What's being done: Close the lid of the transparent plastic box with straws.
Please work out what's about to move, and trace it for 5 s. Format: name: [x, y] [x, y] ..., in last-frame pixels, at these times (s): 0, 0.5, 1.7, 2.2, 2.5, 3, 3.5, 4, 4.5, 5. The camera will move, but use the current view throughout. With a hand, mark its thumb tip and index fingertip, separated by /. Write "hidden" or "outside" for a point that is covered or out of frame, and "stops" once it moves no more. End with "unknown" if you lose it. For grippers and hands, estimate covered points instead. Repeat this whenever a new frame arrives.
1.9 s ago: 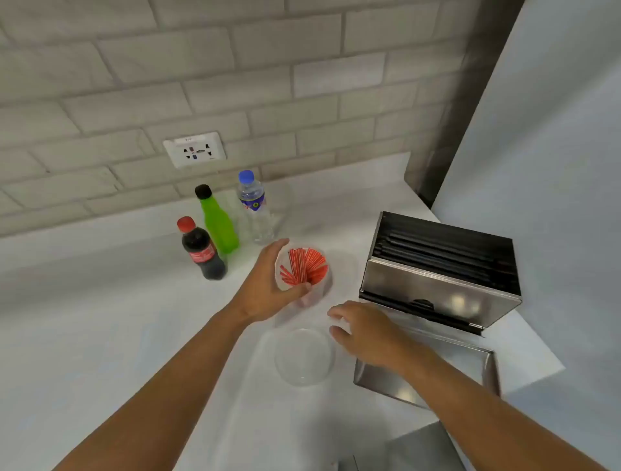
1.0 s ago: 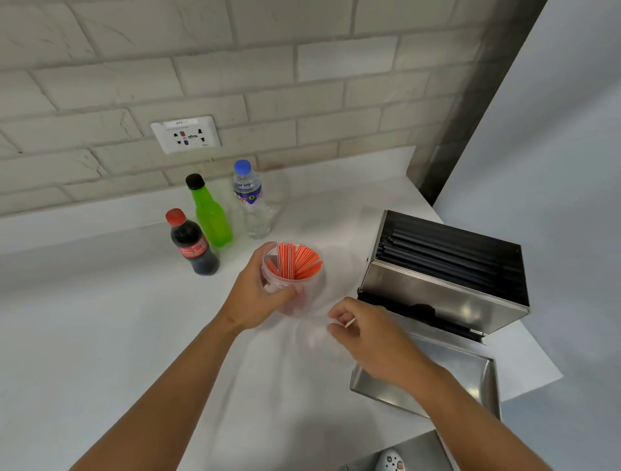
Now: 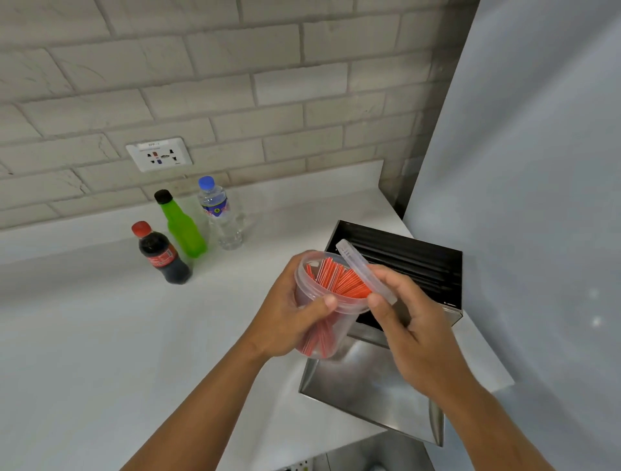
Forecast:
clear plastic tub of red straws: [328, 304] [338, 324] [334, 310] [336, 298] [338, 307] [338, 297] [329, 283] [336, 282] [340, 274] [343, 278]
round clear plastic lid: [367, 272] [350, 290] [348, 271] [351, 266] [353, 266] [352, 263] [346, 250] [350, 244] [346, 230] [340, 242]
left hand: [343, 291]/[328, 257] [336, 283]/[336, 255] [312, 250]/[333, 246] [322, 263]/[343, 266] [335, 262]/[354, 275] [307, 249]/[349, 260] [292, 241]/[333, 246] [347, 282]/[340, 245] [330, 258]/[334, 234] [327, 236]/[323, 224]
right hand: [372, 297]/[363, 270] [357, 319]/[352, 284] [374, 292]/[367, 264] [356, 292]/[358, 273] [336, 279]/[330, 234] [339, 274]/[333, 233] [344, 272]/[341, 225] [348, 260]/[343, 229] [373, 231]/[349, 223] [372, 231]/[354, 220]

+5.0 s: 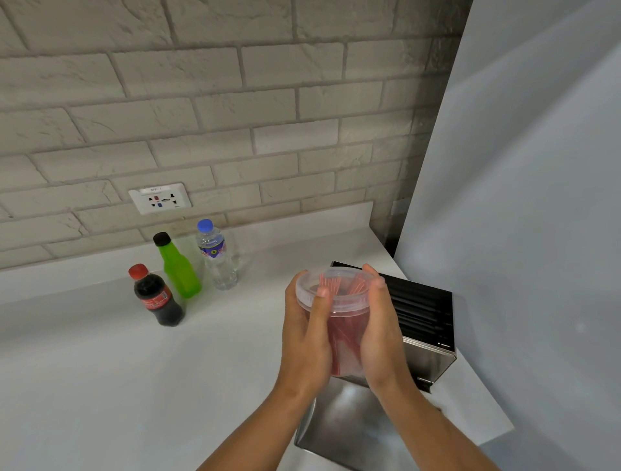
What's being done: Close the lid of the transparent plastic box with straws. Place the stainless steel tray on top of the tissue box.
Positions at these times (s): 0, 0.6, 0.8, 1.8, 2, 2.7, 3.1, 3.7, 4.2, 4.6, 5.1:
clear plastic tub of red straws: [342, 323] [332, 326] [334, 327] [306, 344] [305, 336] [255, 350] [240, 355] [245, 353] stops
round clear plastic lid: [339, 288] [331, 292] [333, 292] [310, 322] [309, 320] [255, 336] [242, 343] [236, 342] stops
stainless steel tray: [367, 429] [367, 429] [367, 429] [367, 429] [367, 429] [367, 429] [367, 429] [367, 429] [375, 432] [375, 434] [376, 407]
left hand: [326, 283]/[322, 270] [292, 290]/[311, 271] [293, 287]/[310, 265] [275, 314]/[295, 324] [274, 307]/[294, 314] [230, 324]/[244, 318] [220, 335]/[221, 328] [222, 334]/[224, 323] [321, 394]/[313, 372] [335, 411]/[326, 387] [287, 365]/[311, 341]
right hand: [368, 277]/[351, 265] [346, 294]/[336, 276] [353, 289]/[343, 277] [341, 301]/[318, 326] [341, 312]/[317, 320] [279, 331]/[270, 338] [265, 342]/[257, 346] [312, 355]/[311, 342] [434, 409]/[439, 400] [437, 435]/[439, 445] [429, 438]/[415, 416]

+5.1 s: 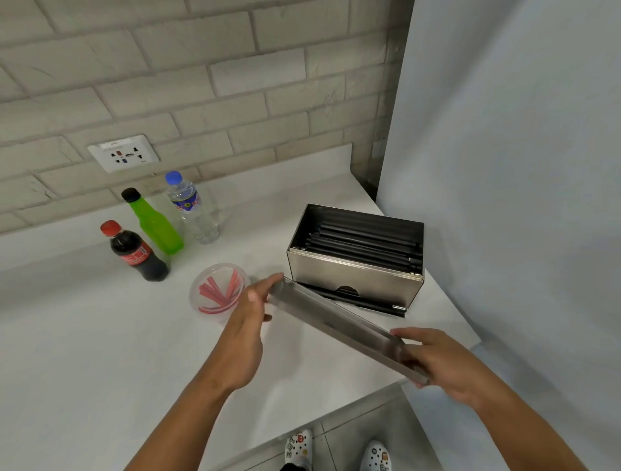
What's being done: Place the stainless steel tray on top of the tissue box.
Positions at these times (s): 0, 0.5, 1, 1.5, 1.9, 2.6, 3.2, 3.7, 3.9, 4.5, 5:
stainless steel tray: [347, 328] [337, 266] [369, 217] [363, 207] [355, 227] [356, 223] [359, 229] [359, 230] [358, 232] stops
left hand: [251, 292]/[282, 274] [265, 247]/[266, 243] [308, 220]/[298, 198] [315, 195]/[307, 203] [312, 213]/[303, 230] [310, 211]/[291, 234] [308, 219]/[300, 222] [310, 263]/[303, 216] [309, 264]/[302, 218] [319, 263]/[316, 224] [383, 277]/[395, 253]
right hand: [399, 352]/[388, 336] [432, 275]/[390, 311] [436, 255]/[438, 232] [418, 217]/[425, 227] [403, 229]/[407, 251] [400, 232]/[415, 218] [397, 260]/[423, 223] [397, 272]/[422, 227] [398, 275]/[421, 229] [404, 280]/[425, 233] [417, 280]/[417, 255]

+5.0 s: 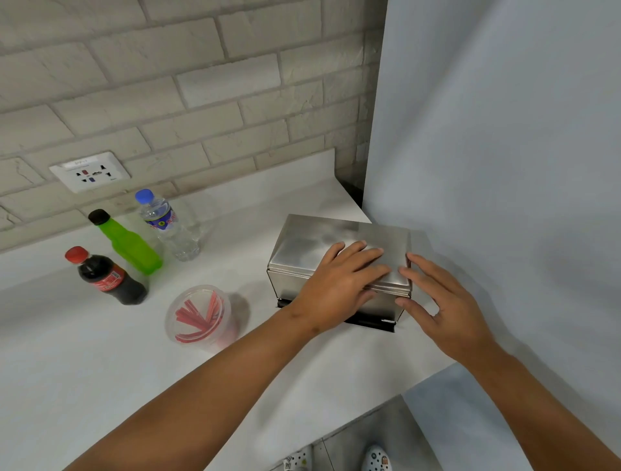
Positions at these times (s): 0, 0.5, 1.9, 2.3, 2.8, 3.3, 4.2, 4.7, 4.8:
stainless steel tray: [340, 252] [341, 253] [339, 248] [344, 251] [344, 248] [340, 257] [332, 250] [313, 198] [309, 191]
stainless steel dispenser box: [339, 278] [339, 278] [339, 278] [339, 278] [343, 275] [344, 283] [338, 273] [318, 220] [313, 212]
left hand: [369, 294]/[380, 268] [371, 291]/[375, 270] [304, 247]/[307, 229] [341, 248]/[348, 226] [328, 247]/[322, 219] [327, 261]/[310, 237] [303, 279]/[267, 246] [288, 216]/[256, 196] [285, 205]/[253, 189]
right hand: [404, 297]/[403, 269] [401, 299]/[400, 276] [337, 243]/[349, 236] [359, 245]/[373, 230] [363, 243]/[367, 221] [367, 273]/[381, 232] [365, 265]/[389, 221] [338, 205]/[362, 174] [334, 196]/[357, 168]

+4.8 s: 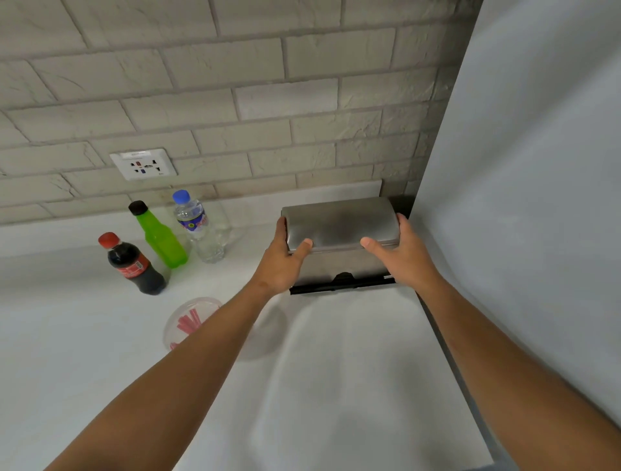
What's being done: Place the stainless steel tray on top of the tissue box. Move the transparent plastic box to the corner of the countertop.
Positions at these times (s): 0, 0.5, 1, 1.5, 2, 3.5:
clear plastic tub of red straws: [194, 327] [194, 327] [194, 327] [194, 327] [194, 327] [240, 262]
round clear plastic lid: [191, 323] [191, 323] [191, 323] [191, 323] [191, 323] [236, 252]
stainless steel tray: [341, 224] [337, 196] stops
stainless steel dispenser box: [341, 248] [337, 219] stops
left hand: [309, 237]/[283, 212] [307, 208]/[288, 187] [306, 205]/[288, 189] [271, 268]/[268, 249] [181, 329]/[185, 299] [224, 264]/[219, 241]
right hand: [364, 238]/[398, 211] [355, 207]/[384, 188] [354, 207]/[388, 187] [350, 277]/[368, 244] [248, 358]/[263, 314] [236, 270]/[246, 250]

